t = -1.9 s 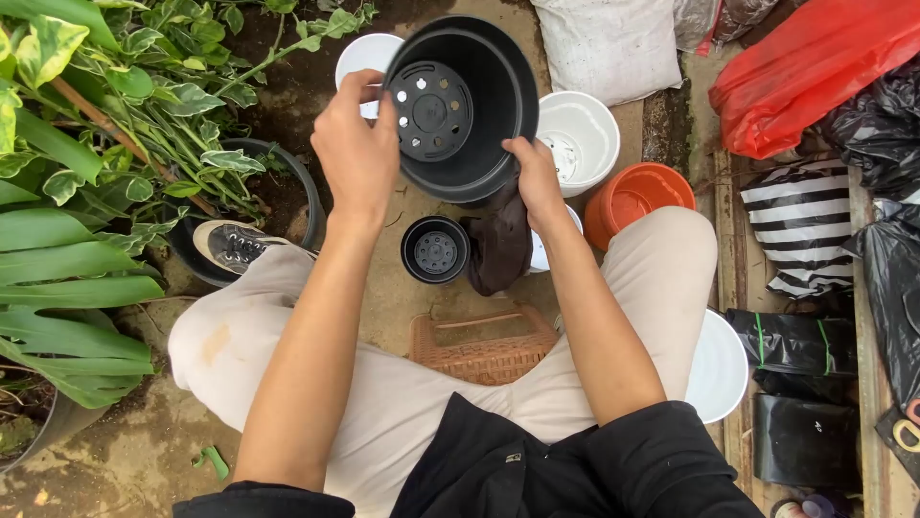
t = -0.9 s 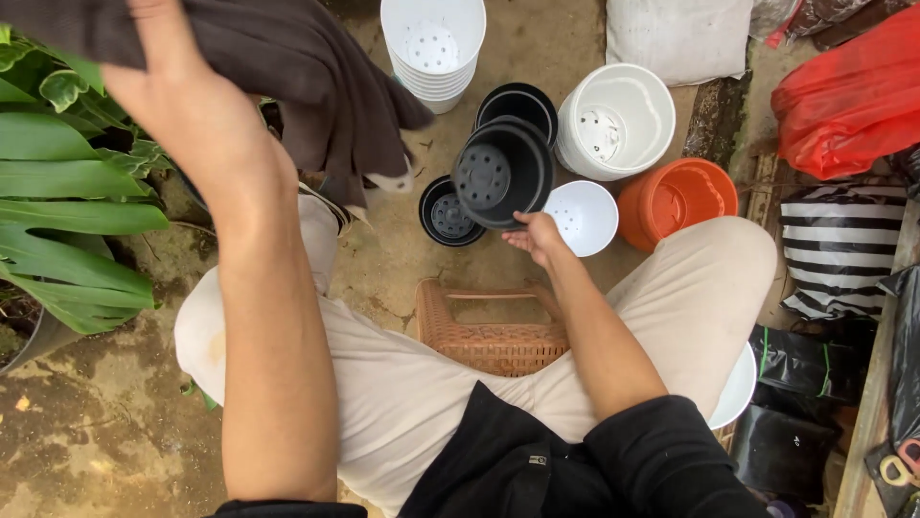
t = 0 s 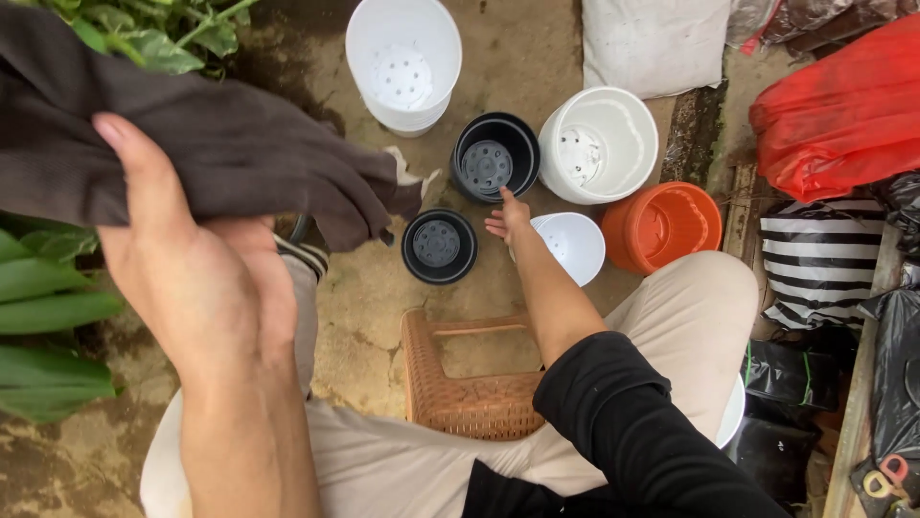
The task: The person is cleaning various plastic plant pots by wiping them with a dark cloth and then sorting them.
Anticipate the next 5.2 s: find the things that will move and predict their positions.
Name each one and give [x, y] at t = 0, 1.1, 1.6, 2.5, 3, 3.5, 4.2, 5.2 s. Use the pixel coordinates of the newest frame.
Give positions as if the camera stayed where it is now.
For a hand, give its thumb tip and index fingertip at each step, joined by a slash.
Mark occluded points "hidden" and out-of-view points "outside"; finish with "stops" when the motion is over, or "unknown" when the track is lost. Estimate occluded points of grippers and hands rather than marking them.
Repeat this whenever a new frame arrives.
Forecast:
large black plastic plant pot: [496, 157] [493, 161] [493, 161] [493, 161] [499, 144] [606, 33] [538, 136] [576, 272]
dark brown cloth: [201, 151] [281, 98] [301, 108] outside [397, 20] [451, 74] [430, 245] [506, 219]
left hand: [113, 127]/[110, 89] [251, 81]/[248, 64] [286, 87]/[284, 81] outside outside outside/[439, 2] [440, 158]/[409, 87] [508, 244]/[498, 224]
right hand: [503, 185]/[502, 203] [513, 203]/[503, 205] [508, 206]/[495, 212] [521, 196]/[526, 200] [532, 164]/[532, 167] [622, 114]/[645, 80] [666, 206]/[705, 204] [535, 225]/[539, 190]

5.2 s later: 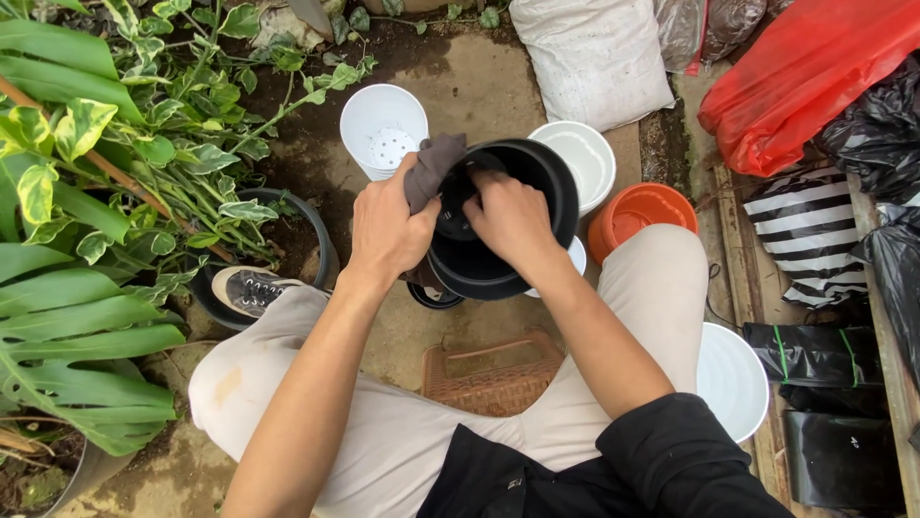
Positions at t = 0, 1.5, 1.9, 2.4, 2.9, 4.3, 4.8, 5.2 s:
large black plastic plant pot: [499, 219] [438, 152] [438, 152] [450, 152] [409, 125] [441, 154] [445, 170] [393, 112]
dark brown cloth: [428, 180] [375, 224] [376, 229] [385, 230] [363, 232] [379, 238] [382, 207] [357, 236]
left hand: [433, 197]/[425, 186] [361, 168]/[354, 165] [361, 169]/[358, 159] [368, 171]/[360, 125] [331, 156]/[324, 147] [365, 161]/[352, 136] [373, 174]/[359, 148] [310, 140]/[291, 128]
right hand: [471, 199]/[475, 177] [422, 192]/[410, 166] [418, 192]/[406, 173] [419, 162]/[409, 161] [505, 133]/[497, 103] [439, 187]/[421, 180] [421, 193]/[416, 188] [554, 98]/[570, 31]

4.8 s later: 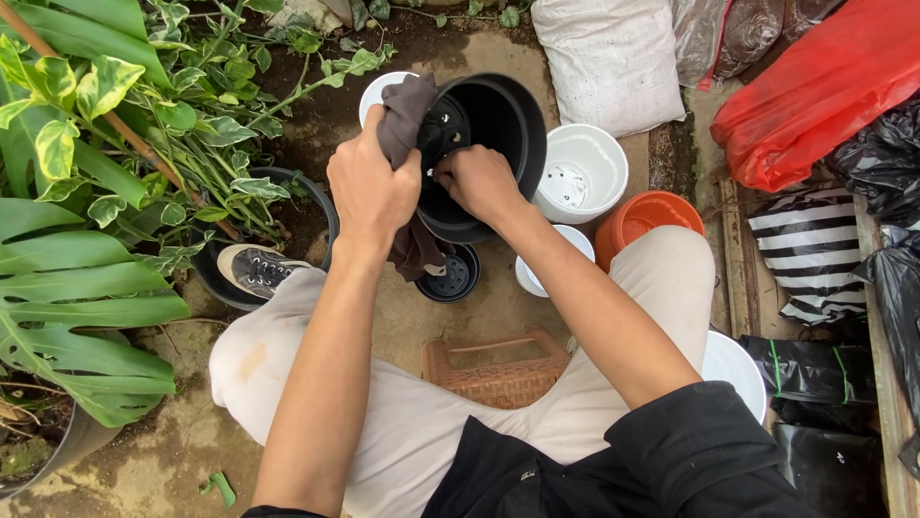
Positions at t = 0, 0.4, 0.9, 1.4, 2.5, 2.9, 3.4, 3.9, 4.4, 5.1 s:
large black plastic plant pot: [474, 155] [426, 93] [431, 90] [441, 104] [428, 102] [430, 105] [422, 93] [410, 95] [416, 98] [418, 107]
dark brown cloth: [410, 187] [382, 215] [407, 229] [407, 229] [416, 230] [412, 230] [412, 224] [407, 222] [409, 225] [410, 231]
left hand: [404, 153]/[391, 125] [346, 113]/[324, 101] [383, 123]/[382, 135] [357, 127]/[365, 134] [357, 74]/[371, 120] [364, 83]/[368, 125] [371, 96]/[361, 132] [348, 81]/[358, 110] [345, 86]/[356, 112] [344, 86]/[357, 98]
right hand: [444, 178]/[439, 174] [602, 86]/[623, 21] [500, 154]/[500, 75] [513, 193]/[523, 57] [526, 105]/[529, 82] [527, 106]/[527, 91] [527, 96]/[519, 97] [521, 89]/[510, 91] [510, 82]/[508, 67] [528, 116]/[524, 132]

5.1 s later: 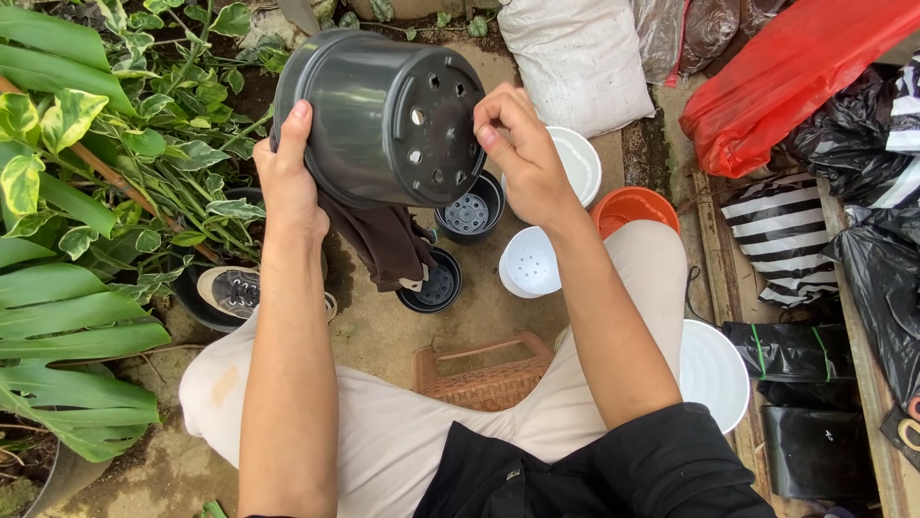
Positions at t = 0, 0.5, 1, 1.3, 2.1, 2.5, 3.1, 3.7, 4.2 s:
large black plastic plant pot: [379, 121] [383, 121] [386, 125] [388, 119] [382, 124] [386, 125] [397, 131] [397, 152] [403, 152]
left hand: [304, 106]/[319, 116] [300, 108]/[326, 111] [313, 113]/[320, 118] [322, 113]/[336, 128] [320, 113]/[318, 151] [341, 124]/[332, 162] [329, 120]/[321, 158] [336, 124]/[339, 153] [346, 130]/[346, 158]
right hand: [482, 124]/[481, 139] [498, 104]/[492, 98] [483, 114]/[478, 117] [480, 105]/[479, 105] [458, 107]/[454, 103] [470, 124]/[477, 132] [515, 99]/[507, 63] [469, 126]/[471, 120] [480, 135]/[486, 137]

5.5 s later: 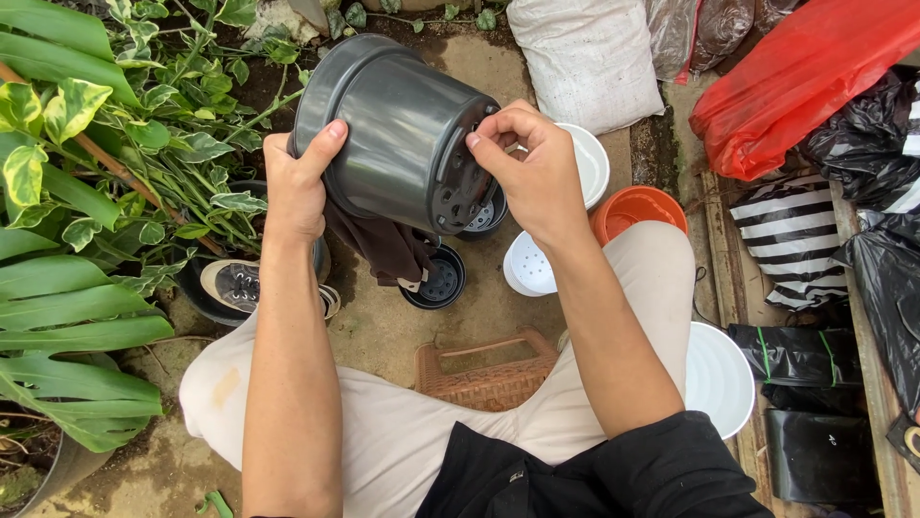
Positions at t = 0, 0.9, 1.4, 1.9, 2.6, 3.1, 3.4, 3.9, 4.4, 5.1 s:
large black plastic plant pot: [400, 137] [401, 137] [392, 134] [399, 143] [381, 124] [394, 136] [406, 127] [425, 133] [422, 101] [440, 139]
dark brown cloth: [385, 249] [382, 246] [385, 247] [386, 249] [382, 244] [382, 248] [388, 246] [374, 177] [362, 238] [368, 242]
left hand: [348, 124]/[347, 156] [356, 109]/[356, 145] [331, 94]/[338, 147] [345, 102]/[346, 149] [349, 113]/[338, 146] [338, 108]/[345, 149] [381, 145]/[373, 161] [467, 202]/[425, 194] [344, 140]/[329, 182] [362, 156]/[347, 183]
right hand: [467, 137]/[471, 137] [463, 150]/[467, 150] [472, 141]/[443, 138] [476, 146]/[451, 146] [474, 154]/[452, 127] [476, 151]/[474, 117] [497, 130]/[493, 119] [493, 168]/[501, 179] [491, 162]/[478, 173] [446, 172]/[445, 158]

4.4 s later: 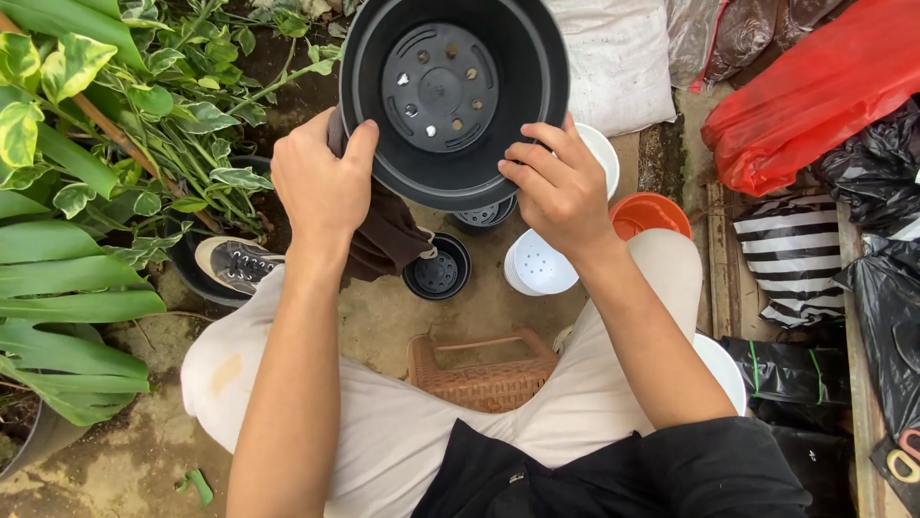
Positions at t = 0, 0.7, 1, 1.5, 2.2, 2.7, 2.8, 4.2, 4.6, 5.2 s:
large black plastic plant pot: [451, 89] [467, 130] [463, 135] [465, 133] [473, 120] [471, 131] [471, 132] [378, 44] [394, 48] [393, 45]
dark brown cloth: [377, 227] [384, 232] [386, 235] [385, 237] [389, 233] [388, 236] [388, 236] [383, 212] [383, 213] [401, 220]
left hand: [366, 123]/[347, 166] [384, 142]/[366, 170] [383, 144]/[366, 173] [383, 138]/[349, 173] [380, 123]/[342, 166] [386, 135]/[366, 172] [385, 135]/[364, 173] [362, 151]/[369, 158] [348, 174]/[356, 182] [347, 172]/[357, 183]
right hand: [515, 159]/[501, 169] [464, 165]/[463, 150] [438, 159]/[444, 155] [443, 152]/[442, 150] [438, 152]/[434, 143] [426, 154]/[412, 137] [426, 151]/[415, 137] [501, 114]/[506, 114] [511, 117]/[512, 123] [493, 101]/[507, 134]

